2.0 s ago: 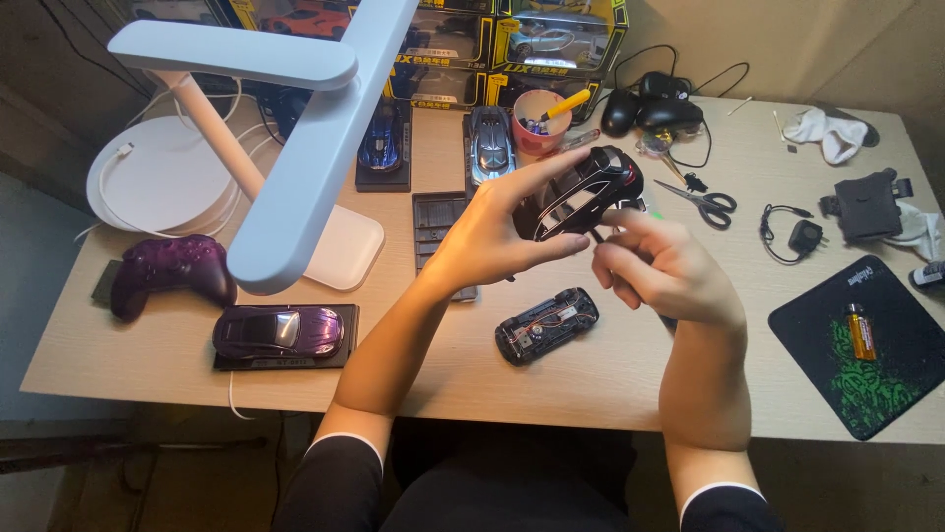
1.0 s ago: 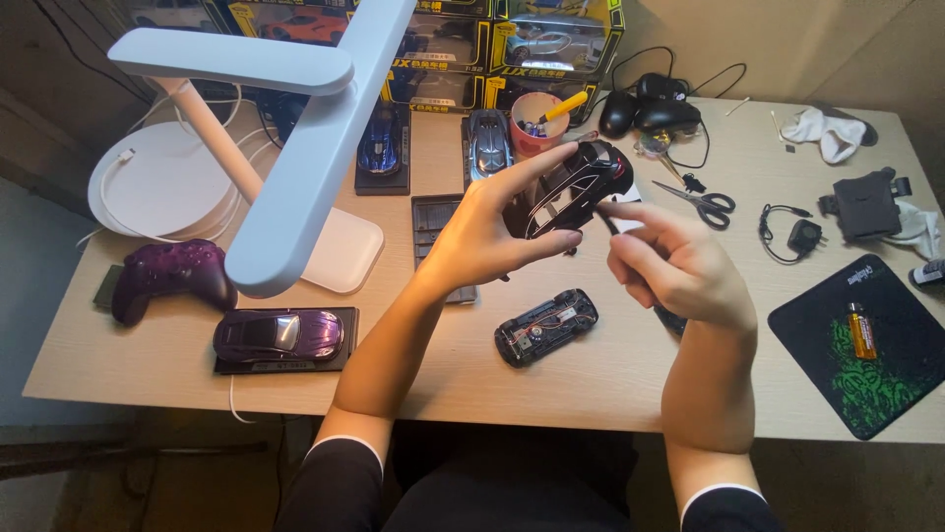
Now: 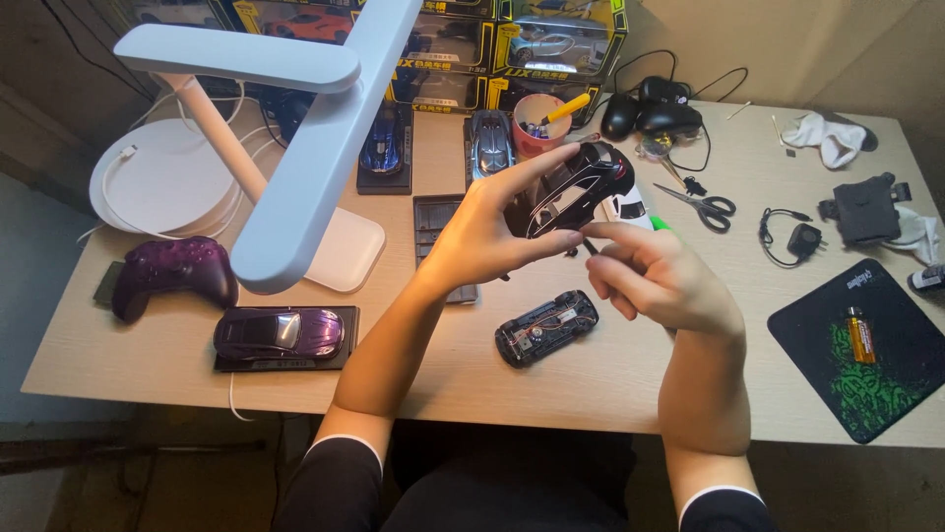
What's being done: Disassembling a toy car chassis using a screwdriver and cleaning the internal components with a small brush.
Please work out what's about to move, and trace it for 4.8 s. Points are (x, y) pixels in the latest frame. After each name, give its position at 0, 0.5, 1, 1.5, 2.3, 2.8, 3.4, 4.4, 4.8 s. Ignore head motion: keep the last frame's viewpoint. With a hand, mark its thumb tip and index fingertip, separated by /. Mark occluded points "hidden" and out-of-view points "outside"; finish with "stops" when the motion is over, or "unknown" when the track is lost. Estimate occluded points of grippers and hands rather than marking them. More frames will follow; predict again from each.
black toy car body shell: (565, 197) (566, 195) (563, 193) (547, 177) (516, 168) (508, 159) (536, 178) (516, 163) (508, 160)
purple toothbrush: (600, 259) (607, 247) (597, 260) (594, 242) (573, 245) (583, 239) (571, 240) (568, 234) (563, 262)
left hand: (577, 239)/(575, 141) (575, 241)/(572, 142) (586, 260)/(572, 137) (547, 173)/(547, 118) (474, 148)/(517, 107) (473, 128)/(518, 101) (506, 131)/(552, 129) (484, 121)/(535, 113) (476, 118)/(527, 114)
right hand: (600, 260)/(572, 234) (605, 253)/(579, 227) (599, 263)/(573, 237) (587, 254)/(575, 209) (570, 256)/(558, 226) (585, 244)/(575, 216) (582, 244)/(559, 234) (575, 245)/(568, 246) (575, 256)/(573, 261)

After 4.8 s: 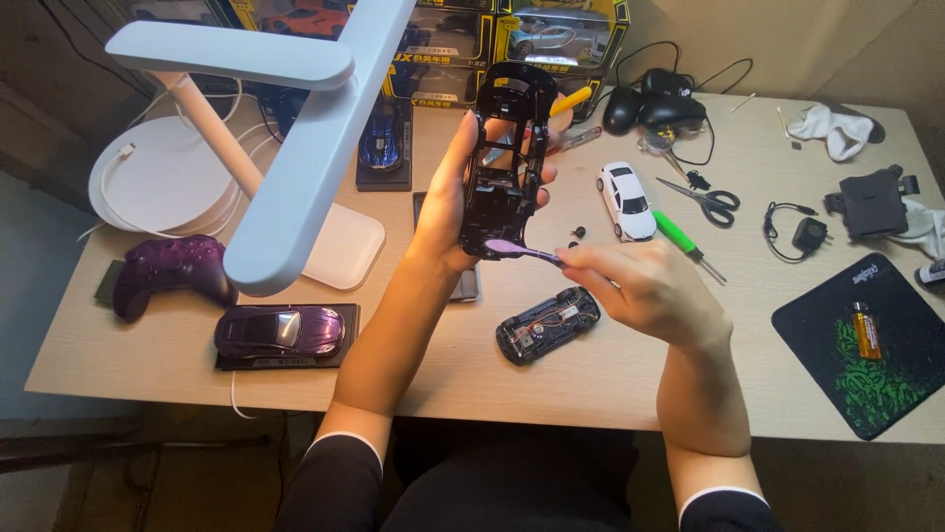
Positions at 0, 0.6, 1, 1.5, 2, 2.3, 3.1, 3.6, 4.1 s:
black toy car body shell: (506, 160) (505, 159) (509, 162) (515, 163) (489, 151) (479, 150) (457, 147) stops
purple toothbrush: (563, 263) (573, 237) (570, 243) (564, 255) (561, 256) (552, 263) (538, 270) (542, 264) (559, 250)
left hand: (473, 117)/(525, 112) (471, 118)/(522, 106) (480, 116)/(530, 113) (488, 119)/(534, 117) (453, 115)/(491, 101) (442, 134)/(466, 98) (412, 133)/(458, 98) (418, 128)/(463, 99) (429, 130)/(452, 97)
right hand: (574, 256)/(573, 262) (577, 251)/(573, 252) (573, 248)/(567, 250) (573, 253)/(570, 256) (568, 257)/(563, 259) (564, 266)/(555, 263) (547, 288)/(545, 263) (551, 281)/(550, 256) (564, 257)/(555, 249)

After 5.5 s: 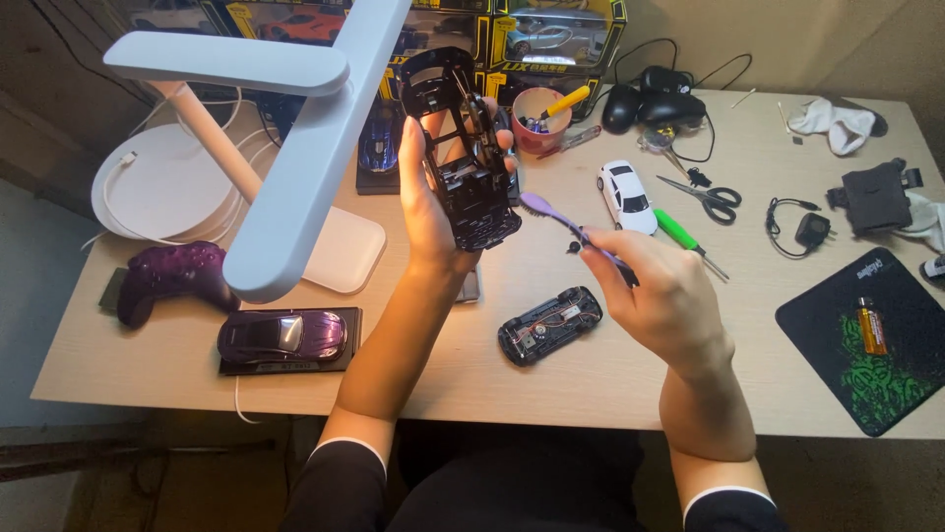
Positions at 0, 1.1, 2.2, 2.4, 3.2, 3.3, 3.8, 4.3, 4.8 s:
black toy car body shell: (459, 148) (477, 150) (491, 159) (497, 163) (538, 183) (533, 183) (524, 179) (539, 188) (550, 200)
purple toothbrush: (586, 238) (549, 263) (551, 277) (572, 268) (566, 256) (563, 273) (573, 276) (617, 244) (624, 239)
left hand: (413, 118)/(470, 99) (445, 135)/(456, 95) (460, 151)/(476, 107) (469, 146)/(484, 108) (513, 138)/(556, 138) (510, 137)/(552, 137) (502, 131)/(544, 131) (530, 164)/(549, 136) (562, 188)/(570, 141)
right hand: (585, 258)/(591, 241) (558, 269)/(541, 260) (563, 289)/(549, 283) (575, 269)/(573, 263) (571, 261)/(565, 262) (572, 268)/(569, 270) (583, 270)/(581, 275) (621, 245)/(618, 241) (623, 243)/(623, 239)

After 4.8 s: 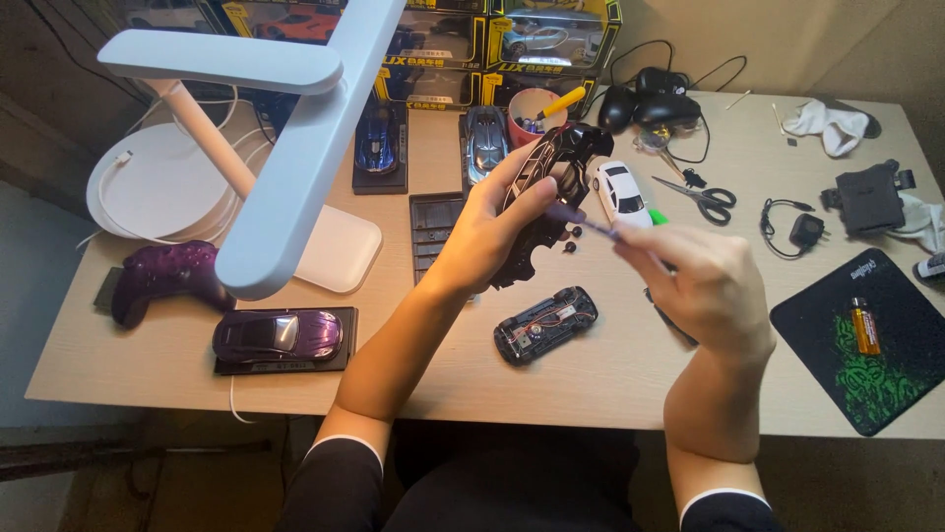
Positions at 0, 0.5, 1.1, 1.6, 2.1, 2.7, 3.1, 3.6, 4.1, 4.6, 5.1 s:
black toy car body shell: (543, 198) (548, 200) (552, 204) (533, 187) (553, 316) (537, 284) (518, 267) (516, 254) (496, 261) (517, 257) (522, 219)
purple toothbrush: (617, 238) (624, 222) (646, 209) (718, 203) (629, 291) stops
black toy car interior insert: (667, 315) (667, 315) (667, 315) (667, 315) (667, 315) (667, 315) (690, 306) (684, 302) stops
black plastic display base: (436, 239) (436, 239) (436, 239) (436, 239) (436, 239) (436, 239) (436, 239) (436, 248) (431, 253) (434, 268) (433, 268)
left hand: (555, 186)/(564, 140) (558, 186)/(563, 140) (574, 205)/(576, 149) (535, 180)/(545, 139) (573, 336)/(561, 272) (561, 299)/(551, 249) (545, 271)/(527, 228) (528, 251)/(523, 216) (508, 263)/(496, 225) (537, 261)/(511, 223) (545, 225)/(512, 186)
right hand: (616, 242)/(616, 238) (616, 237)/(616, 231) (629, 214)/(636, 215) (709, 217)/(712, 200) (629, 295)/(634, 292) (626, 288)/(637, 277) (668, 311)/(693, 293) (671, 314)/(696, 292) (672, 312)/(691, 302) (672, 309)/(686, 308) (668, 309)/(681, 310)

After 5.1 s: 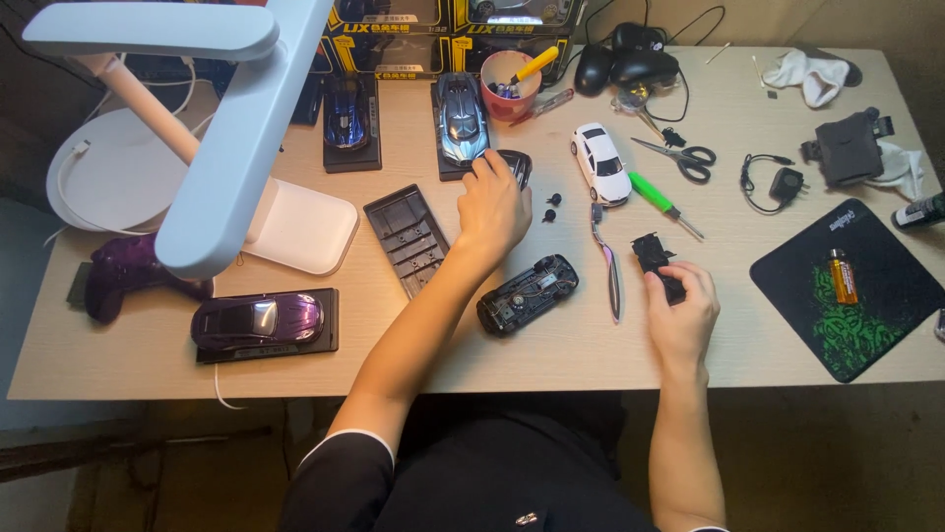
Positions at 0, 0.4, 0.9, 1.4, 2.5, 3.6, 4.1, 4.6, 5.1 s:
black toy car body shell: (499, 191) (499, 213) (490, 218) stops
toy car chassis with wheels and wiring: (527, 294) (527, 294) (527, 294) (536, 291) (584, 207) (571, 218) (576, 223) stops
black toy car interior insert: (659, 267) (660, 266) (669, 262) (665, 256) (590, 202) (581, 213) (585, 221) stops
left hand: (524, 195)/(488, 156) (522, 219)/(500, 177) (553, 334)/(516, 260) (522, 327)/(515, 275) (545, 253)/(545, 151) (543, 260)/(539, 146) (546, 268)/(545, 159) (547, 267)/(542, 160) (549, 264)/(551, 175)
right hand: (649, 273)/(662, 273) (650, 273)/(663, 273) (660, 272)/(671, 275) (655, 270)/(667, 273) (597, 239)/(613, 192) (604, 234)/(605, 217) (605, 249)/(605, 232) (601, 256)/(602, 227) (604, 252)/(604, 242)

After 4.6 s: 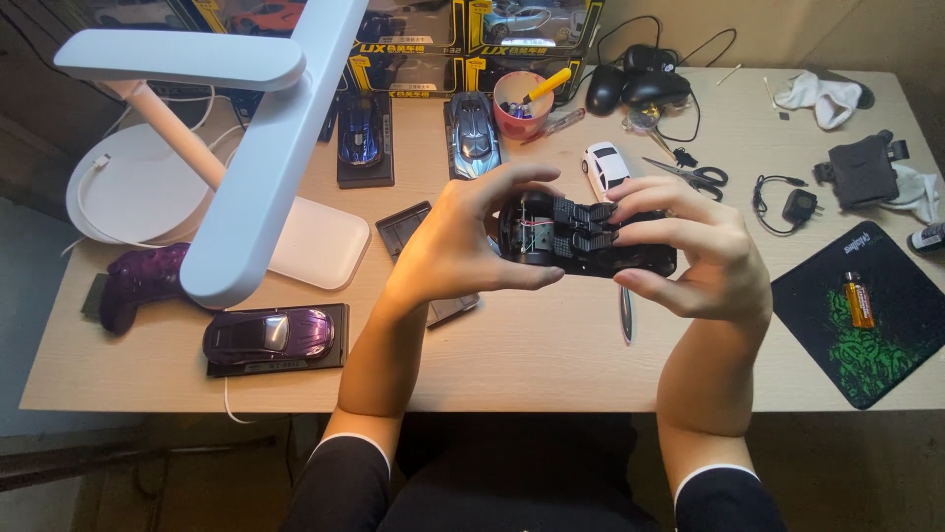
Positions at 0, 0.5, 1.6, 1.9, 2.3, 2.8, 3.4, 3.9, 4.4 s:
toy car chassis with wheels and wiring: (586, 236) (588, 241) (614, 202) (607, 203) (592, 179) (587, 176) (589, 178) (591, 183) (586, 185)
black toy car interior insert: (600, 232) (600, 239) (626, 198) (616, 200) (599, 181) (595, 177) (596, 182) (600, 187) (595, 191)
left hand: (560, 282)/(557, 175) (562, 279)/(566, 190) (610, 223)/(624, 200) (609, 211)/(610, 185) (589, 199)/(600, 187) (583, 200)/(604, 185) (592, 208)/(604, 180) (576, 199)/(597, 189) (573, 197)/(597, 188)
right hand: (614, 272)/(616, 243) (618, 268)/(618, 258) (609, 246)/(641, 210) (608, 234)/(631, 206) (598, 197)/(619, 183) (637, 199)/(615, 179) (626, 212)/(626, 188) (699, 207)/(631, 186) (655, 214)/(630, 194)

